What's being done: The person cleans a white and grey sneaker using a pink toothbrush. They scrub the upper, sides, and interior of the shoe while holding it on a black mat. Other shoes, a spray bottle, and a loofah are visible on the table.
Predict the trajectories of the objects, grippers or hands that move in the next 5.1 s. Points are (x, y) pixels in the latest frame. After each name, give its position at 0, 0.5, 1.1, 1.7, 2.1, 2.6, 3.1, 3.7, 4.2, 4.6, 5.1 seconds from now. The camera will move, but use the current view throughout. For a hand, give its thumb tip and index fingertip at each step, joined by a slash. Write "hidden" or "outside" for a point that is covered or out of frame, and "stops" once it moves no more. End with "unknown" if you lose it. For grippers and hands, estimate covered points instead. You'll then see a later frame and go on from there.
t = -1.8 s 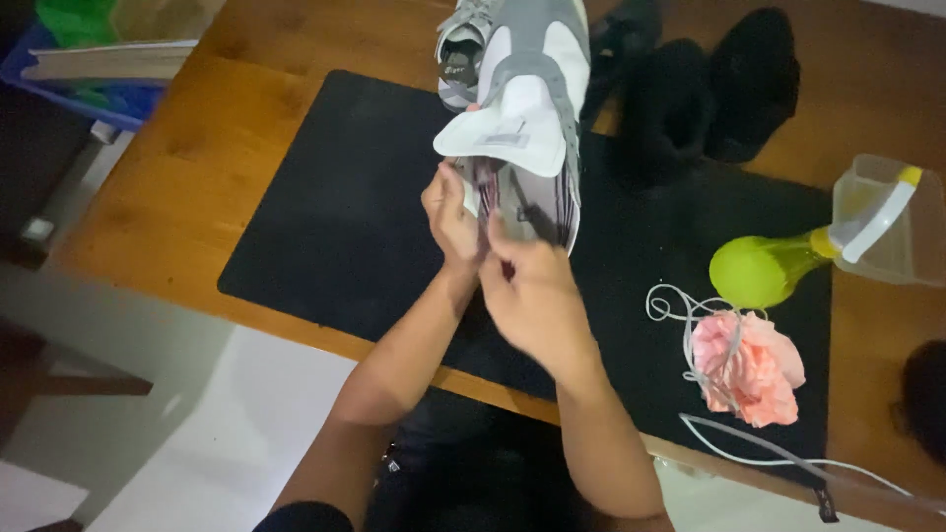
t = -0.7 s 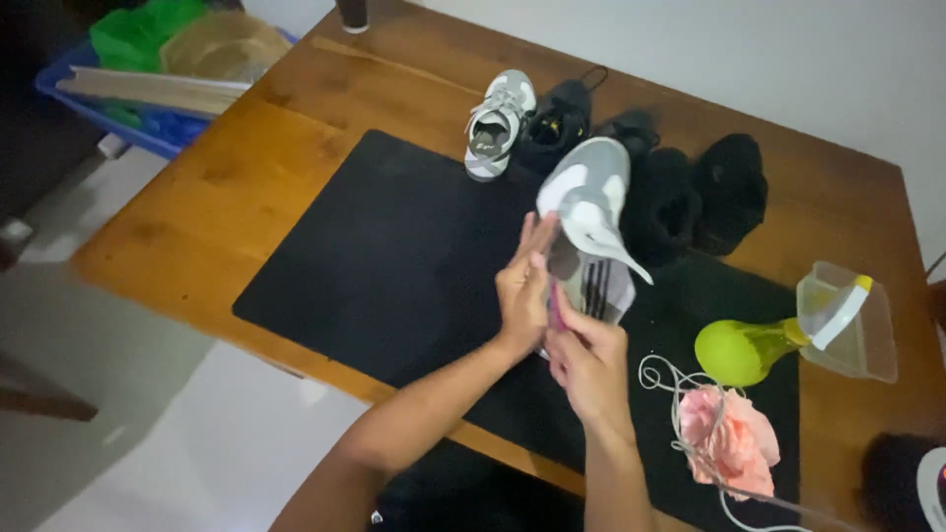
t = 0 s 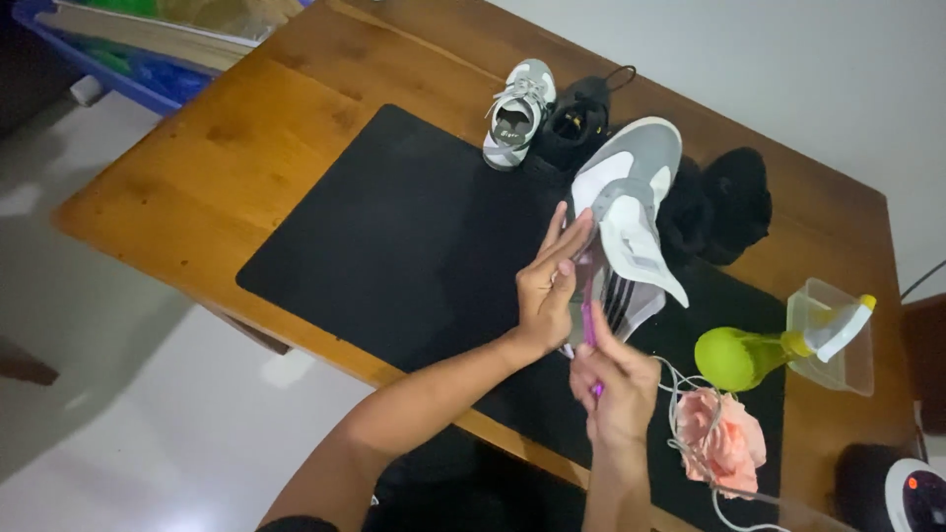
white and grey unlaced sneaker: (621, 233) (624, 241) (632, 248) (629, 241) (647, 256) (634, 251) (645, 261) (647, 261) (647, 250) (652, 252) (649, 258)
pink toothbrush: (588, 328) (588, 319) (599, 319) (584, 331) (608, 330) (576, 317) (590, 305) (589, 294) (582, 291) (587, 291) (587, 297)
left hand: (569, 264)/(589, 225) (571, 264)/(591, 227) (579, 273)/(600, 234) (578, 269)/(601, 232) (585, 271)/(613, 237) (568, 257)/(595, 228) (583, 256)/(608, 231) (582, 223)/(610, 245) (582, 230)/(612, 249) (577, 230)/(599, 266) (582, 227)/(601, 262)
right hand: (578, 347)/(592, 301) (576, 341)/(592, 295) (586, 341)/(602, 295) (577, 353)/(590, 309) (595, 349)/(611, 306) (560, 341)/(580, 298) (575, 323)/(597, 280) (568, 330)/(580, 287) (554, 342)/(569, 297) (555, 339)/(571, 293) (562, 352)/(571, 308)

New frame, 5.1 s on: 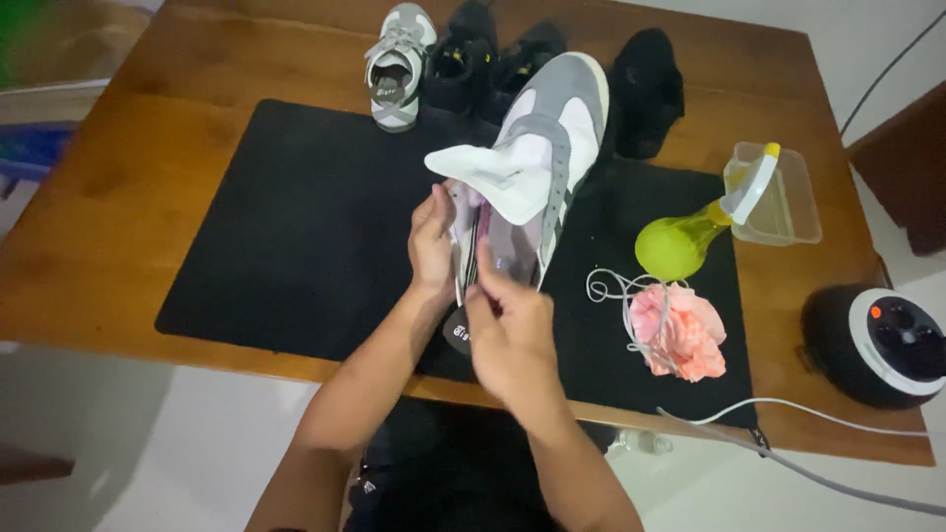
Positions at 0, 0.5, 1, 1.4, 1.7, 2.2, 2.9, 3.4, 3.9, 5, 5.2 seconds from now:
white and grey unlaced sneaker: (523, 177) (504, 164) (514, 177) (509, 202) (516, 217) (523, 222) (505, 230) stops
pink toothbrush: (483, 236) (508, 276) (507, 264) (594, 229) (511, 253) (495, 247) (517, 275) (500, 205) (495, 249) (509, 240) (508, 257)
left hand: (445, 168)/(480, 197) (474, 237)/(486, 179) (470, 218)/(478, 170) (450, 181)/(475, 165) (463, 181)/(489, 172) (477, 188)/(498, 178) (468, 195)/(482, 183) (480, 199)/(479, 178) (481, 201)/(483, 184) (492, 207)/(491, 198) (493, 201)/(487, 202)
right hand: (474, 298)/(472, 252) (517, 305)/(512, 252) (509, 280)/(501, 233) (588, 291)/(598, 229) (529, 295)/(504, 265) (496, 285)/(489, 281) (526, 301)/(518, 299) (494, 242)/(491, 242) (501, 256)/(486, 273) (511, 243)/(500, 259) (515, 267)/(506, 284)

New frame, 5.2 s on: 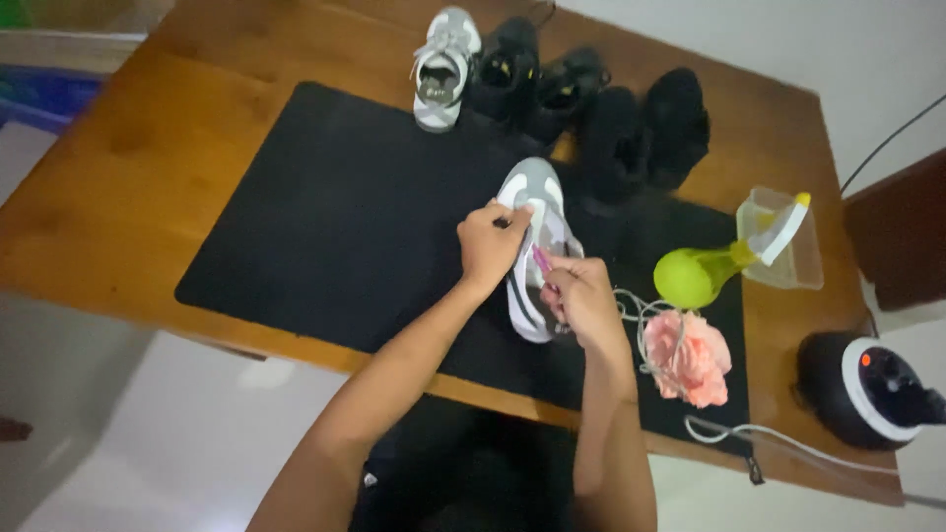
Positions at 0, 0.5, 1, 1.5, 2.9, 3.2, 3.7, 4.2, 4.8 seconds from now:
white and grey unlaced sneaker: (535, 248) (541, 264) stops
pink toothbrush: (545, 270) (551, 284) (547, 274) (544, 262) (552, 247) (550, 252) (540, 267) stops
left hand: (528, 214)/(520, 214) (519, 221)/(523, 198) (515, 219)/(518, 195) (511, 223)/(511, 194) (512, 228)/(517, 178) (510, 232)/(520, 186) (514, 228)/(515, 186) (529, 230)/(517, 187) (514, 224)/(506, 183)
right hand: (550, 281)/(541, 296) (562, 305)/(534, 288) (551, 298)/(533, 320) (551, 288)/(542, 313) (560, 259)/(548, 265) (555, 261)/(546, 274) (550, 268)/(542, 281) (554, 273)/(535, 273) (546, 268)/(539, 286)

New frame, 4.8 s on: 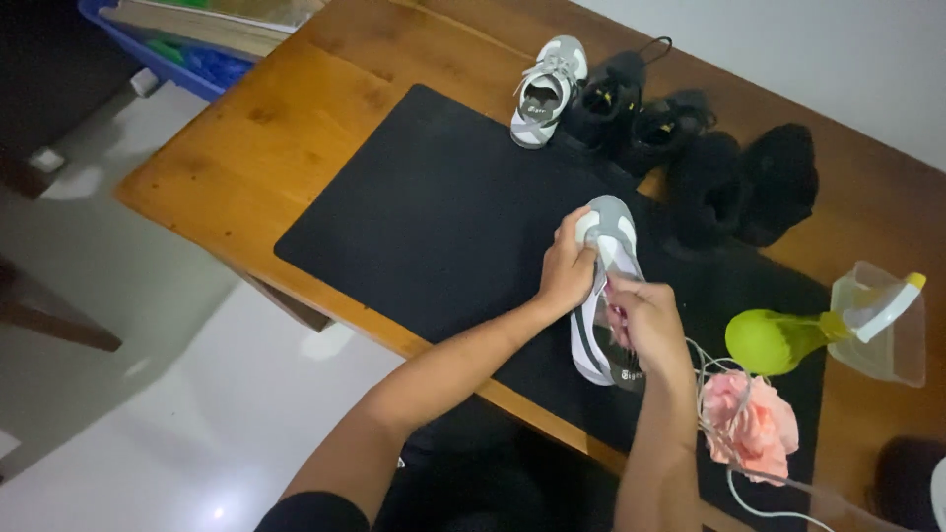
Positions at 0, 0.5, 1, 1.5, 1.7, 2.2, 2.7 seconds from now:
right hand: (613, 294)/(602, 311) (618, 303)/(608, 320) (614, 293)/(600, 298) (622, 300)/(603, 289) (623, 302)/(604, 295) (625, 299)/(608, 283) (626, 300)/(607, 294)

